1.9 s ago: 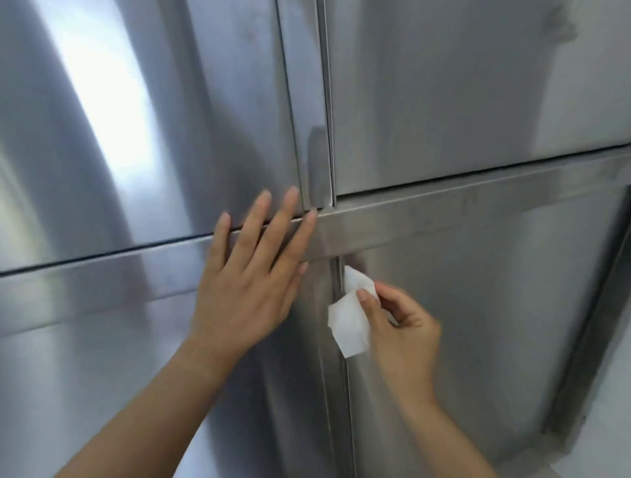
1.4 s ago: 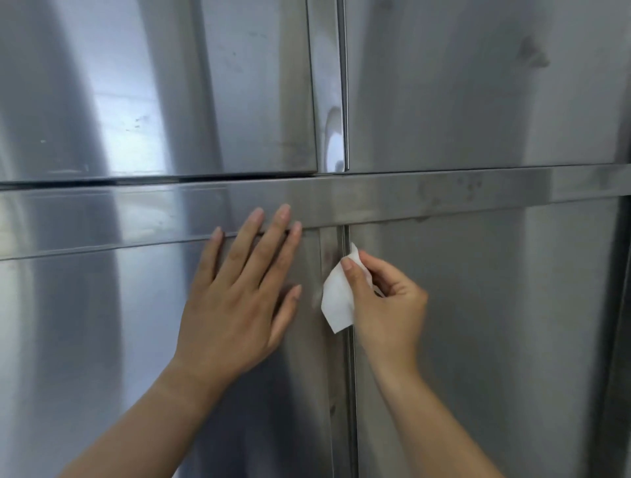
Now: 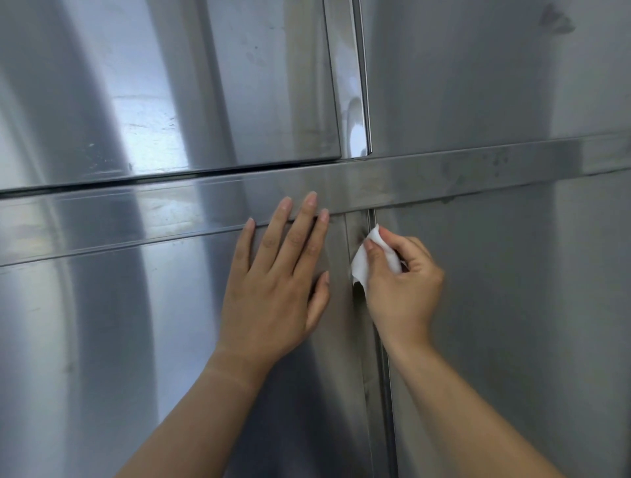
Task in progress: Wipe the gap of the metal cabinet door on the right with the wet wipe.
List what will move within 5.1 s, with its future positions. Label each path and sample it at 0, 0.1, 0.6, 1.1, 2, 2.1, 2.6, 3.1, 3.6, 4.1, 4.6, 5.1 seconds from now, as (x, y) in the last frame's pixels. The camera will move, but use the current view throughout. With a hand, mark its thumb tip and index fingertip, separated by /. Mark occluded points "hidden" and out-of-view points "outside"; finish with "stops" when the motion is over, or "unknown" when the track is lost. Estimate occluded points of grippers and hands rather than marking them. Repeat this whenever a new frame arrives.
white wet wipe: (369, 258) (369, 264) (371, 293) (371, 291) (376, 335) (372, 314) (374, 328) (378, 346) (381, 368) (382, 391) (383, 412) (384, 411)
left hand: (317, 265)/(316, 206) (316, 265)/(316, 207) (316, 265)/(313, 207) (319, 266)/(317, 210) (329, 314)/(336, 264) (328, 314)/(335, 264) (329, 315)/(335, 265) (332, 340)/(338, 289) (334, 338)/(339, 289) (342, 367)/(348, 317) (339, 373)/(343, 326) (346, 387)/(353, 339)
right hand: (371, 239)/(375, 225) (370, 251)/(373, 233) (370, 275)/(375, 257) (372, 270)/(373, 254) (376, 313)/(380, 300) (377, 294)/(380, 279) (377, 310)/(378, 295) (378, 326)/(382, 312) (381, 348)/(386, 331) (381, 368)/(386, 354) (387, 401)/(391, 374) (389, 402)/(390, 382)

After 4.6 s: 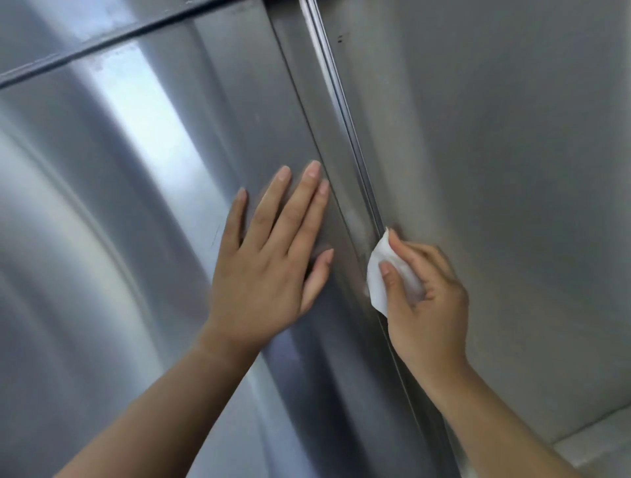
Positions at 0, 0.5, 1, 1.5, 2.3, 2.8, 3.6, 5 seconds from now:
white wet wipe: (385, 273) (388, 275) (397, 297) (405, 327) (409, 335) (413, 348) (415, 349) (429, 378)
left hand: (321, 237)/(311, 177) (334, 253)/(328, 192) (351, 280)/(355, 226) (347, 278)/(343, 222) (349, 280)/(345, 225) (351, 280)/(345, 226) (363, 332)/(368, 284) (374, 337)/(374, 287)
right hand: (389, 262)/(388, 230) (395, 266)/(392, 242) (405, 285)/(401, 265) (408, 309)/(408, 292) (413, 321)/(411, 305) (417, 335)/(414, 322) (420, 333)/(416, 324) (423, 359)/(429, 349)

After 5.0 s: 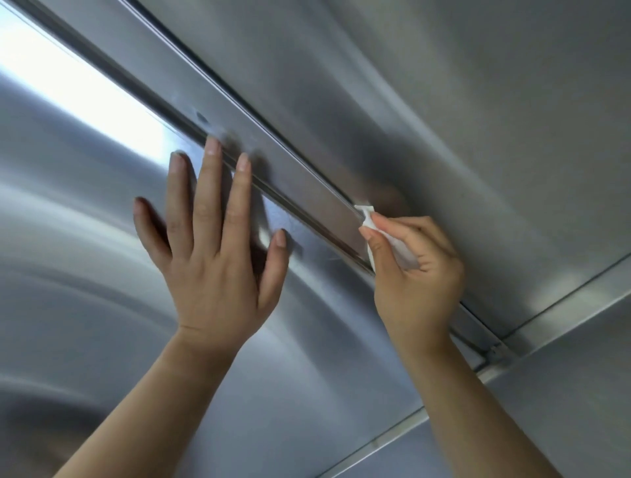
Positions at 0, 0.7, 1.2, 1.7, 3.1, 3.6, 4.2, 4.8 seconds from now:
white wet wipe: (385, 243) (394, 248) (395, 250) (397, 254) (465, 320) (465, 315) (448, 303) (474, 328)
left hand: (275, 220)/(236, 153) (309, 201)/(313, 141) (315, 206)/(314, 144) (323, 216)/(320, 155) (379, 265)/(388, 226) (380, 265)/(390, 226) (381, 267)/(390, 228) (425, 303)/(435, 265)
right hand: (372, 223)/(376, 209) (384, 233)/(385, 221) (387, 236)/(390, 222) (391, 240)/(394, 231) (459, 307)/(461, 299) (459, 304)/(461, 298) (448, 288)/(439, 272) (470, 313)/(470, 304)

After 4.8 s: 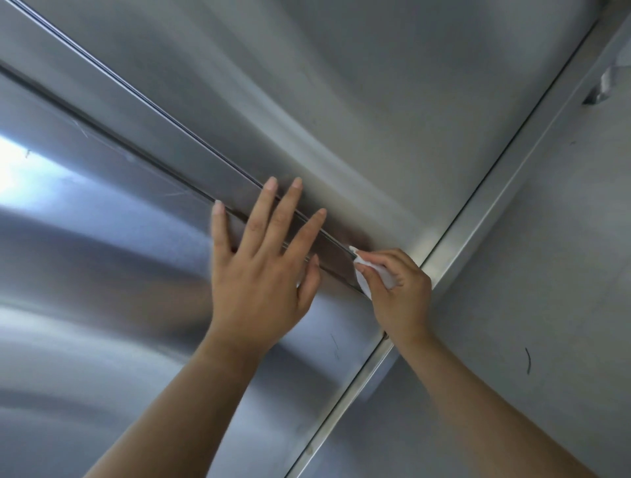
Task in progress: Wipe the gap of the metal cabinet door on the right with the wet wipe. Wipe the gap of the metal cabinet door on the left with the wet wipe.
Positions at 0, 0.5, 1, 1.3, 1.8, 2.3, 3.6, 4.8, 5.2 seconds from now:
white wet wipe: (369, 274) (383, 283) (388, 288) (399, 297) (393, 293) (300, 252) hidden hidden hidden
left hand: (307, 246)/(309, 205) (319, 254)/(325, 220) (319, 256)/(327, 221) (318, 255)/(326, 221) (320, 257)/(324, 220) (243, 279)/(219, 208) unknown
right hand: (363, 261)/(359, 250) (378, 275)/(374, 269) (384, 279)/(380, 275) (398, 289)/(391, 285) (389, 278)/(383, 268) (298, 218)/(279, 209) unknown

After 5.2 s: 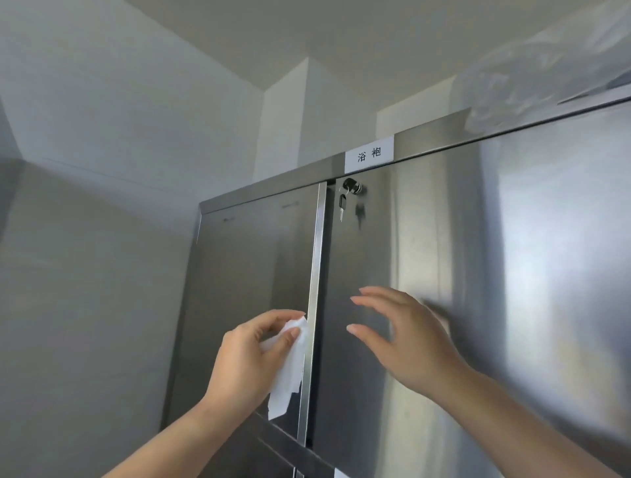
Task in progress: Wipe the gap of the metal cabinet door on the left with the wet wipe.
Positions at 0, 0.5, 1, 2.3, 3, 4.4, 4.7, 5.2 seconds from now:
white wet wipe: (288, 367) (296, 263) (314, 202) (323, 201) (326, 190) (319, 196) (319, 191) (317, 206)
left hand: (297, 328)/(307, 322) (297, 242)/(303, 234) (309, 184)/(311, 174) (319, 207)/(326, 194) (323, 191)/(324, 183) (324, 194)/(324, 191) (323, 187)/(323, 185) (320, 204)/(322, 202)
right hand: (347, 324)/(345, 296) (338, 249)/(351, 225) (336, 237)/(356, 211) stops

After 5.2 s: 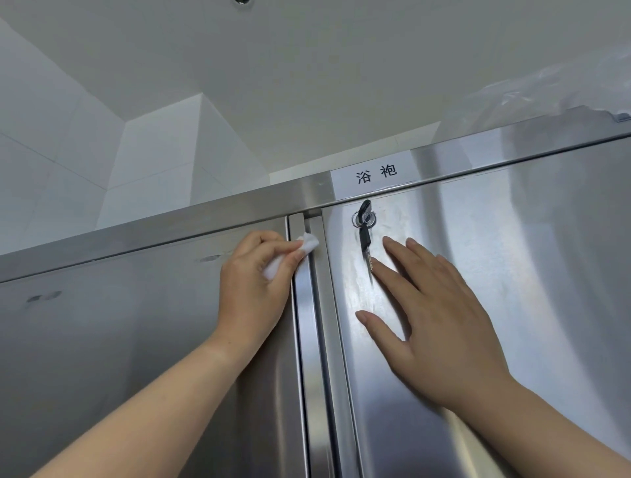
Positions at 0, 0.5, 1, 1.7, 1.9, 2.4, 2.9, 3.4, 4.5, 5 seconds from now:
white wet wipe: (294, 253) (296, 277) (298, 310) (302, 319) (297, 310) (298, 330) (299, 341) (308, 361) (306, 355) (309, 381)
left hand: (302, 249)/(301, 246) (307, 273)/(308, 262) (313, 307)/(314, 285) (313, 309)/(314, 295) (316, 297)/(311, 287) (319, 317)/(318, 304) (310, 332)/(311, 316) (310, 357)/(318, 335) (310, 355)/(312, 332) (319, 372)/(316, 356)
right hand: (364, 308)/(372, 265) (364, 309)/(374, 263) (364, 309)/(372, 262) (364, 308)/(371, 260) (364, 307)/(371, 261) (365, 307)/(371, 261) (372, 372)/(374, 312) stops

